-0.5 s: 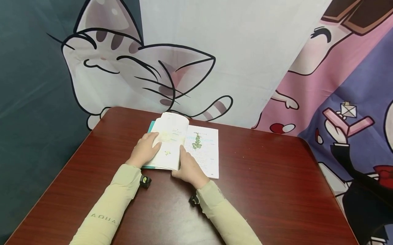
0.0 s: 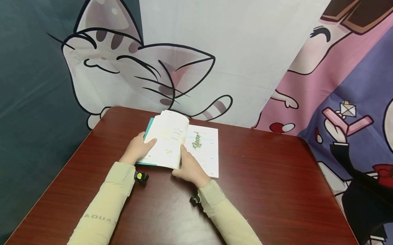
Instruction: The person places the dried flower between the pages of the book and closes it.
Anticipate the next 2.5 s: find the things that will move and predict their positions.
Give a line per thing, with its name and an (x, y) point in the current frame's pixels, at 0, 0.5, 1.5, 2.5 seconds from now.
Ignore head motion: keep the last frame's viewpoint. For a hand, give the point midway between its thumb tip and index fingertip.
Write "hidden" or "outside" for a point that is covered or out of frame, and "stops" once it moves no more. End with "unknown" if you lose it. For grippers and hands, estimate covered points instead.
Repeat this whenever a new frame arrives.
illustrated paperback book: (181, 145) (182, 143) (194, 146) (199, 150)
left hand: (147, 135) (155, 130) (187, 140) (202, 158)
right hand: (177, 158) (173, 156) (194, 136) (213, 153)

